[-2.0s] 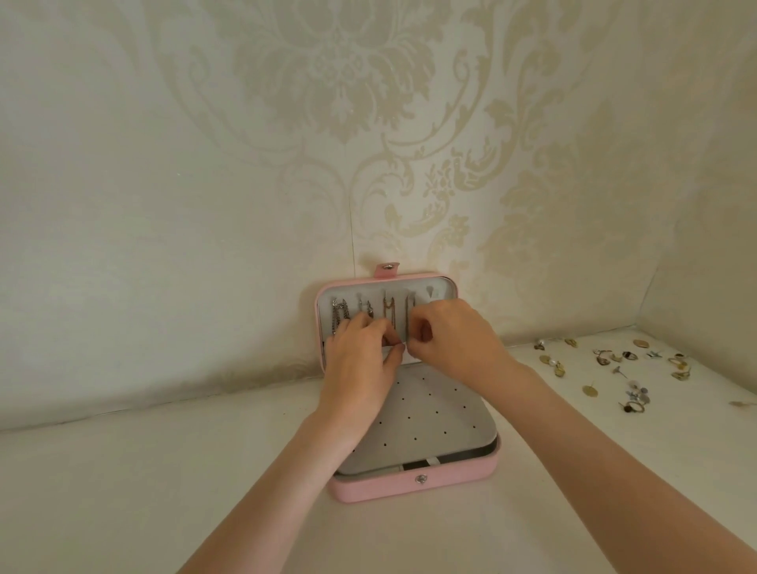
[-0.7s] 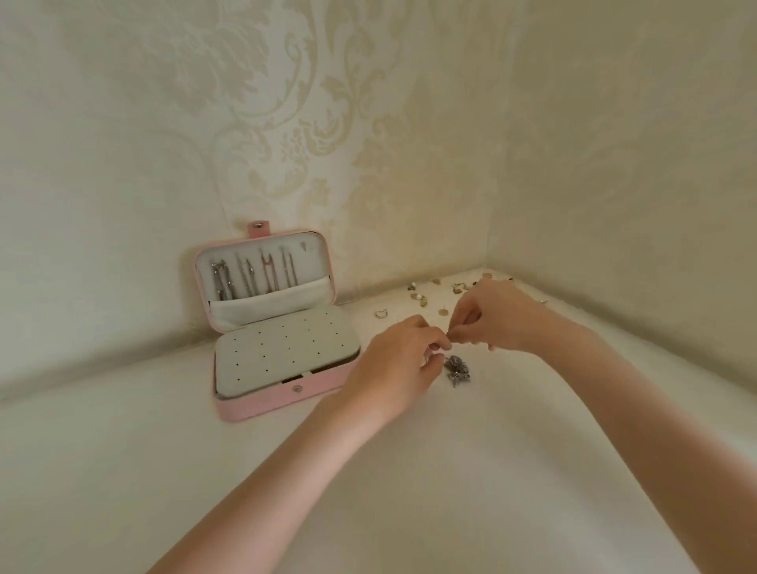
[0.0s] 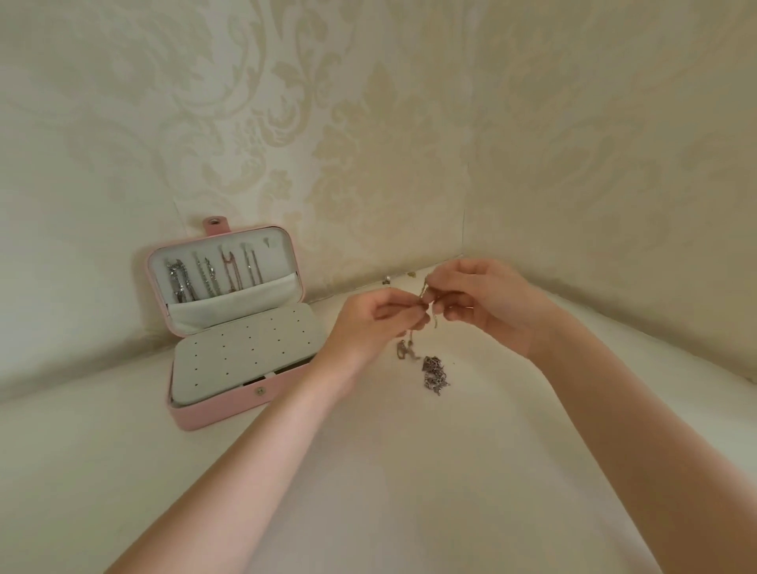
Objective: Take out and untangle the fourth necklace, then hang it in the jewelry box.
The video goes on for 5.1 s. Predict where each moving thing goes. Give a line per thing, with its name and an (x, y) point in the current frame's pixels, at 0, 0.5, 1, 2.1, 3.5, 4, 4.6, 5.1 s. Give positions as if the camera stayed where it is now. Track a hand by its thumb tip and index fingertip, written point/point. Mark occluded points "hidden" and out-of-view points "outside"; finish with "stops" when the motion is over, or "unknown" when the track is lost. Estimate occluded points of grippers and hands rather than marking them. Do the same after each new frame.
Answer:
thin rose-gold pendant necklace: (414, 325) (409, 334) (407, 351) (412, 347) (429, 348) (425, 348) (418, 353) (419, 361)
left hand: (424, 311)/(428, 306) (404, 296)/(427, 292) (409, 327)/(415, 313) (421, 321)/(424, 320) (418, 304)/(420, 301) (431, 329)/(418, 305) (421, 328)/(408, 313) (424, 337)/(423, 331)
right hand: (425, 284)/(430, 288) (447, 292)/(454, 296) (432, 312)/(431, 314) (421, 326)/(420, 331) (428, 319)/(428, 322) (423, 335)/(419, 340) stops

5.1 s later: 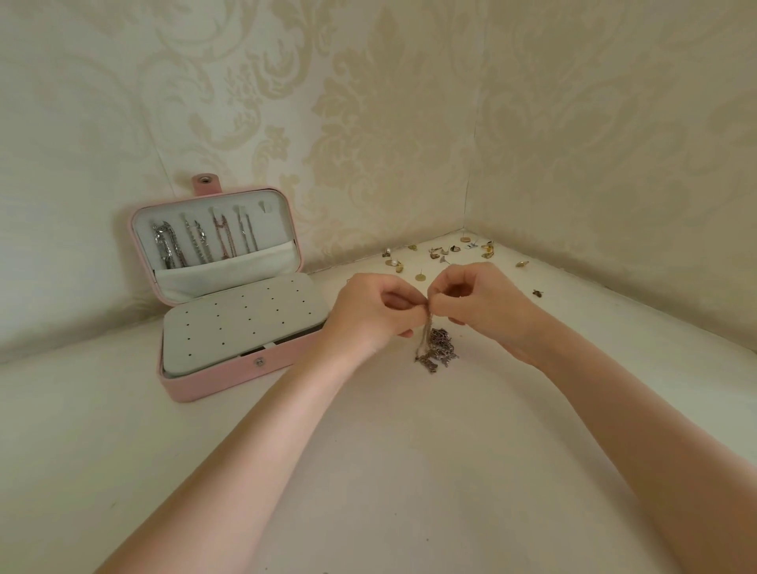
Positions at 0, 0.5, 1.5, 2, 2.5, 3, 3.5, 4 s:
thin rose-gold pendant necklace: (427, 331) (426, 331) (436, 320) (430, 315) (422, 308) (407, 283) (412, 295) (402, 280)
left hand: (432, 307)/(432, 300) (429, 310)/(432, 318) (421, 285)/(435, 284) (439, 298)/(438, 288) (413, 277)/(416, 278) (401, 272)/(403, 269) (397, 279)/(398, 282) (397, 259)/(396, 289)
right hand: (427, 307)/(430, 309) (431, 316)/(428, 320) (443, 298)/(451, 310) (443, 289)/(447, 298) (421, 286)/(432, 294) (422, 240)/(424, 252) (415, 253)/(418, 263) (425, 223)/(433, 225)

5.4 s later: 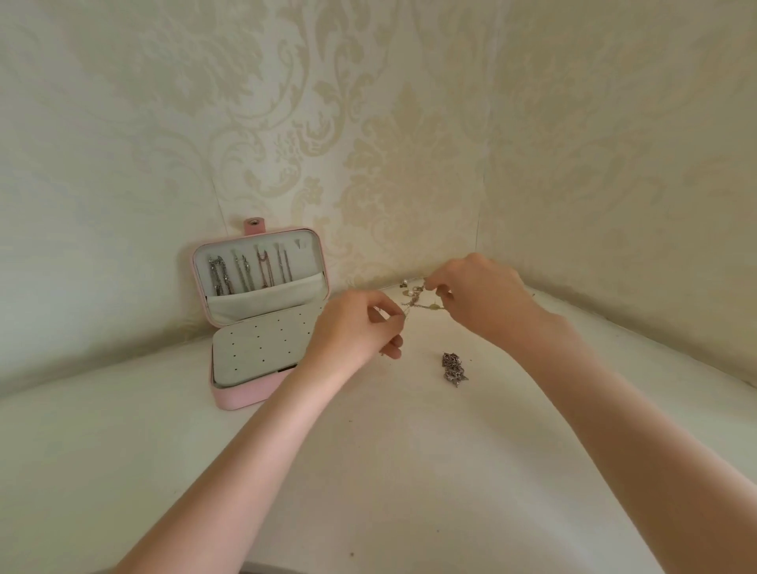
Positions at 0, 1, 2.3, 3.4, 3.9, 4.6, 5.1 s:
thin rose-gold pendant necklace: (414, 303) (416, 323) (425, 345) (425, 348) (428, 355) (417, 348) (428, 351)
left hand: (400, 316)/(407, 321) (414, 302)/(412, 303) (422, 324)/(419, 318) (424, 331)/(424, 336) (429, 338)/(432, 342) (416, 326)/(417, 331) (415, 330)/(419, 335)
right hand: (445, 283)/(419, 275) (426, 315)/(408, 305) (429, 331)/(431, 335) (425, 331)/(423, 334) (427, 339)/(432, 342) (418, 326)/(420, 314) (427, 331)/(434, 311)

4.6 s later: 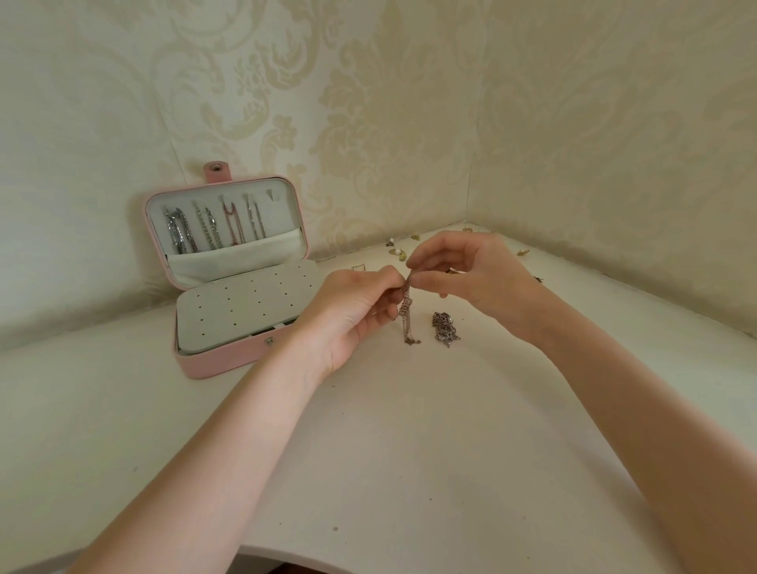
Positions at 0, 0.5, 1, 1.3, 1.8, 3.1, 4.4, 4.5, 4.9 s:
left hand: (404, 283)/(406, 288) (404, 287)/(408, 292) (418, 294)/(410, 274) (400, 296)/(405, 274) (408, 285)/(404, 260) (411, 299)/(418, 280) (413, 286)/(418, 290) (418, 290)/(420, 296) (409, 276)/(416, 289)
right hand: (407, 282)/(408, 268) (417, 288)/(424, 265) (414, 287)/(426, 263) (419, 279)/(428, 254) (406, 283)/(408, 284) (410, 305)/(420, 300) (412, 287)/(414, 288) (412, 292)/(419, 294) (410, 279)/(407, 275)

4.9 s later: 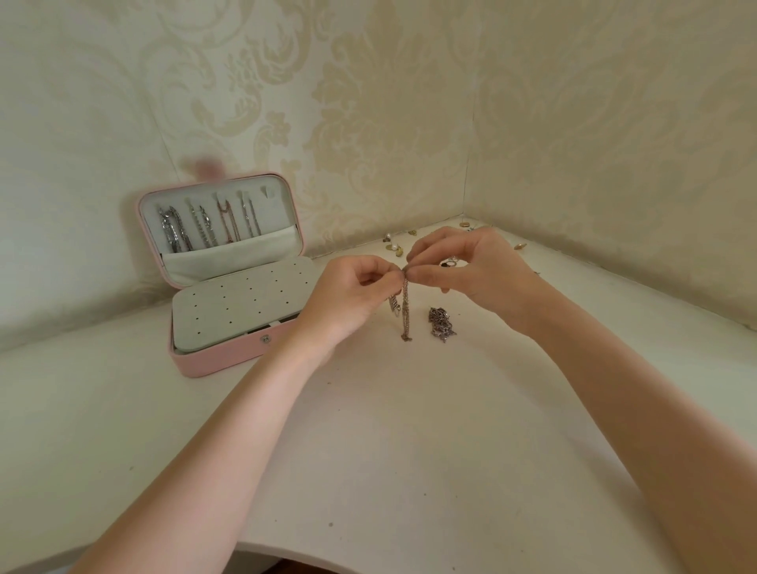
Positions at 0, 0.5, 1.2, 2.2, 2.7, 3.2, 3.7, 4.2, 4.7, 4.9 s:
thin rose-gold pendant necklace: (405, 303) (413, 320) (416, 278) (420, 300) (401, 300) (414, 312) (414, 312) (407, 314) (419, 337) (416, 332)
left hand: (404, 272)/(411, 284) (413, 299)/(418, 312) (393, 253)/(399, 257) (419, 275)/(421, 279) (405, 268)/(406, 270) (408, 279)/(414, 286) (411, 278)/(415, 282) (412, 280)/(418, 287) (421, 317)/(419, 321) (411, 309)/(417, 321)
right hand: (404, 275)/(401, 271) (406, 303)/(415, 304) (424, 250)/(435, 262) (428, 249)/(433, 253) (406, 270)/(407, 271) (409, 284)/(415, 291) (410, 282)/(417, 287) (405, 287)/(407, 286) (415, 318)/(421, 318) (412, 316)/(416, 313)

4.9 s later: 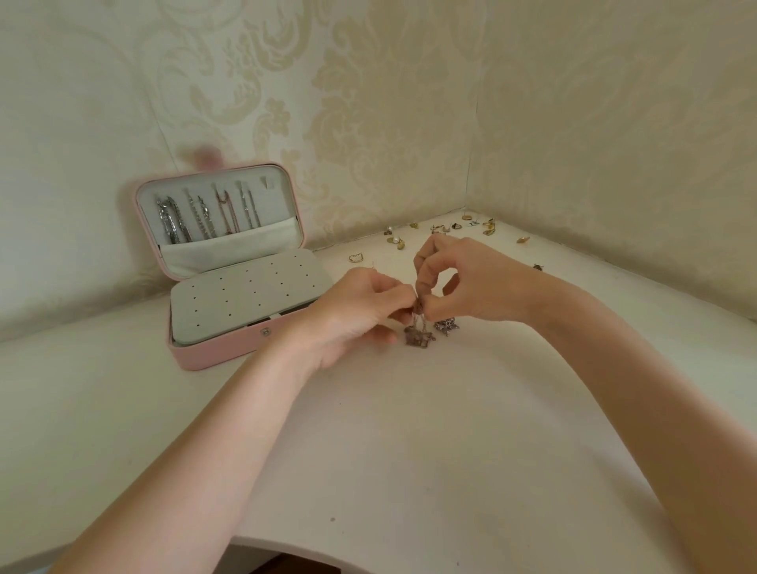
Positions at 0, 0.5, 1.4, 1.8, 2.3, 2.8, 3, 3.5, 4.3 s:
thin rose-gold pendant necklace: (419, 325) (413, 333) (417, 302) (422, 294) (405, 277) (404, 270) (403, 268) (391, 246) (389, 254)
left hand: (413, 302)/(420, 314) (418, 309)/(418, 323) (423, 277)/(425, 285) (412, 266)/(416, 280) (395, 251)/(398, 253) (387, 250)/(385, 246) (390, 248)/(388, 247) (362, 244)/(354, 234) (350, 230)/(355, 235)
right hand: (415, 309)/(419, 305) (407, 319)/(422, 310) (432, 277)/(429, 276) (423, 271)/(428, 272) (424, 254)/(425, 257) (416, 248)/(420, 253) (421, 251)/(425, 255) (436, 238)/(436, 245) (436, 249)/(440, 259)

